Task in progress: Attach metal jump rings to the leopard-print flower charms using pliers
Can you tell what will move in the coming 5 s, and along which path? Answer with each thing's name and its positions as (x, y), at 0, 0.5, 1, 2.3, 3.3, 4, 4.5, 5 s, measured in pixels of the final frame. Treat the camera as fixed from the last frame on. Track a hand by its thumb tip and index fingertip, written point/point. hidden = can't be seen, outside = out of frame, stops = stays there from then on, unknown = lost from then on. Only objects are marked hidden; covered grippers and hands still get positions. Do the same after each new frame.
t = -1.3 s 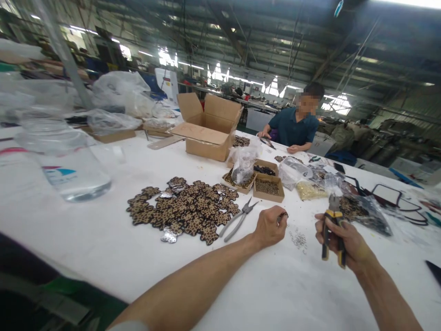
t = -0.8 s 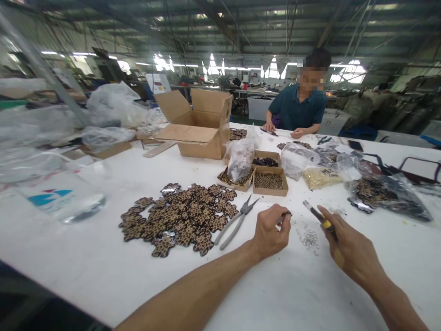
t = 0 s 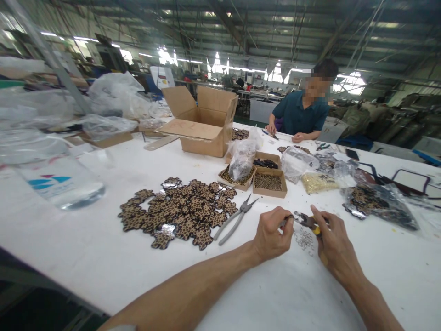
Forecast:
yellow and black handled pliers: (312, 224) (314, 224) (314, 226) (316, 227) (317, 228) (317, 229) (341, 224) (363, 254)
leopard-print flower charm: (285, 221) (287, 222) (287, 223) (289, 225) (291, 227) (291, 227) (289, 221) (294, 227)
left hand: (293, 223)/(294, 222) (295, 224)/(296, 223) (295, 225)/(298, 224) (297, 229)/(299, 228) (295, 229)/(298, 230) (295, 230)/(299, 231) (298, 223)/(299, 223) (300, 222)/(298, 221)
right hand: (323, 233)/(314, 209) (329, 235)/(314, 208) (326, 233)/(315, 216) (325, 229)/(318, 220) (324, 228)/(318, 220) (325, 229)/(318, 222) (347, 234)/(338, 215) (376, 262)/(366, 250)

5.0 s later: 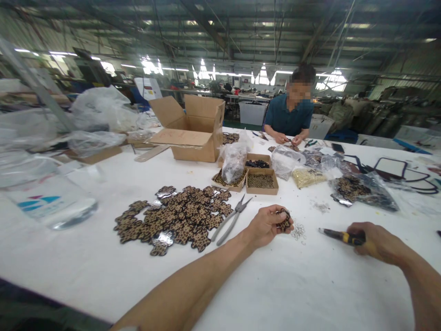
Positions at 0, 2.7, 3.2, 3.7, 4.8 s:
yellow and black handled pliers: (348, 237) (370, 249) stops
leopard-print flower charm: (283, 220) hidden (284, 237) stops
right hand: (361, 244)/(352, 234) (299, 230)/(299, 236) (298, 234)/(300, 238) (302, 230)/(302, 235) (298, 229)/(299, 234)

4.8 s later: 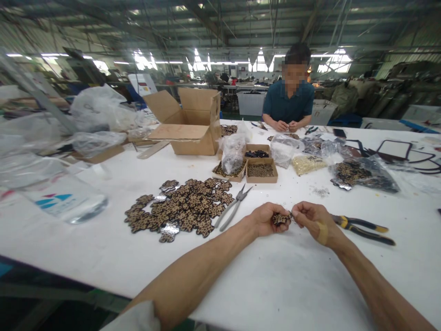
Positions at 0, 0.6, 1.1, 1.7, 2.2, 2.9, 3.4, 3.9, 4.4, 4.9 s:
yellow and black handled pliers: (353, 225) (353, 225) (338, 219) (327, 211) (314, 218) (310, 203) (311, 202) (305, 209) (306, 213) (292, 225)
leopard-print flower charm: (280, 219) (277, 214) (274, 210) (271, 204) (271, 200) (277, 210) (285, 221) (284, 223) (273, 201) (267, 192)
right hand: (293, 212)/(294, 217) (307, 216)/(308, 212) (337, 224)/(333, 217) (329, 195)/(323, 188) (303, 203)/(300, 209) (296, 210)/(298, 201) (297, 212)/(299, 206) (299, 217)/(299, 215) (300, 217)/(290, 208) (293, 237)/(279, 222)

